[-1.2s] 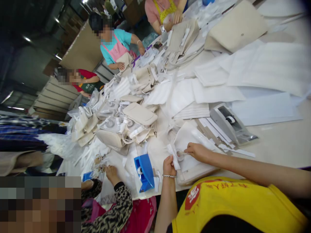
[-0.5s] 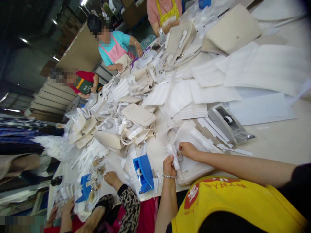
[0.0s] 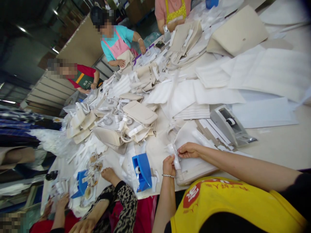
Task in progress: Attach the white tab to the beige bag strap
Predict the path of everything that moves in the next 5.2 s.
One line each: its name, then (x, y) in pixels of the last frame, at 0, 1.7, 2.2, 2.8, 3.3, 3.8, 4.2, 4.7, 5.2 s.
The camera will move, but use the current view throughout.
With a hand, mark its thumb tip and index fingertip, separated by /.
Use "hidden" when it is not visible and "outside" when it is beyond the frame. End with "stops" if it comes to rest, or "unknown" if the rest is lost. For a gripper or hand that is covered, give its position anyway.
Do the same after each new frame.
right hand: (178, 151)/(179, 151) (90, 193)/(76, 192) (85, 201)/(68, 199) (174, 159)/(180, 162) (172, 159)/(177, 160) (175, 159)/(179, 161) (174, 160)/(176, 162) stops

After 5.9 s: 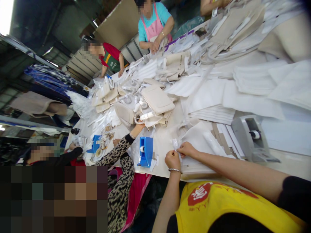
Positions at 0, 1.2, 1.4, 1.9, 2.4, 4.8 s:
white tab: (176, 149) (178, 149) (178, 151) (179, 156) (182, 154) (178, 150)
left hand: (174, 153)/(176, 152) (177, 154)/(178, 151) (177, 152)/(175, 150) (178, 151)/(180, 153) (180, 150)/(176, 155) (181, 151)/(179, 154)
right hand: (177, 151)/(180, 154) (178, 150)/(182, 153) (178, 150)/(181, 153) (179, 150)/(181, 153) (184, 149)/(184, 152) (180, 150)/(182, 152)

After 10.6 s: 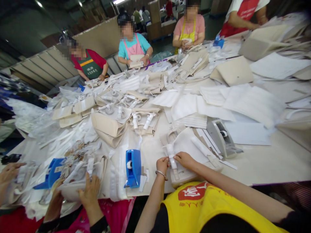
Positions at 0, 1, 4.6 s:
beige bag with strap: (188, 155) (193, 149) (217, 189)
right hand: (175, 156)/(177, 159) (210, 149)/(206, 146) outside

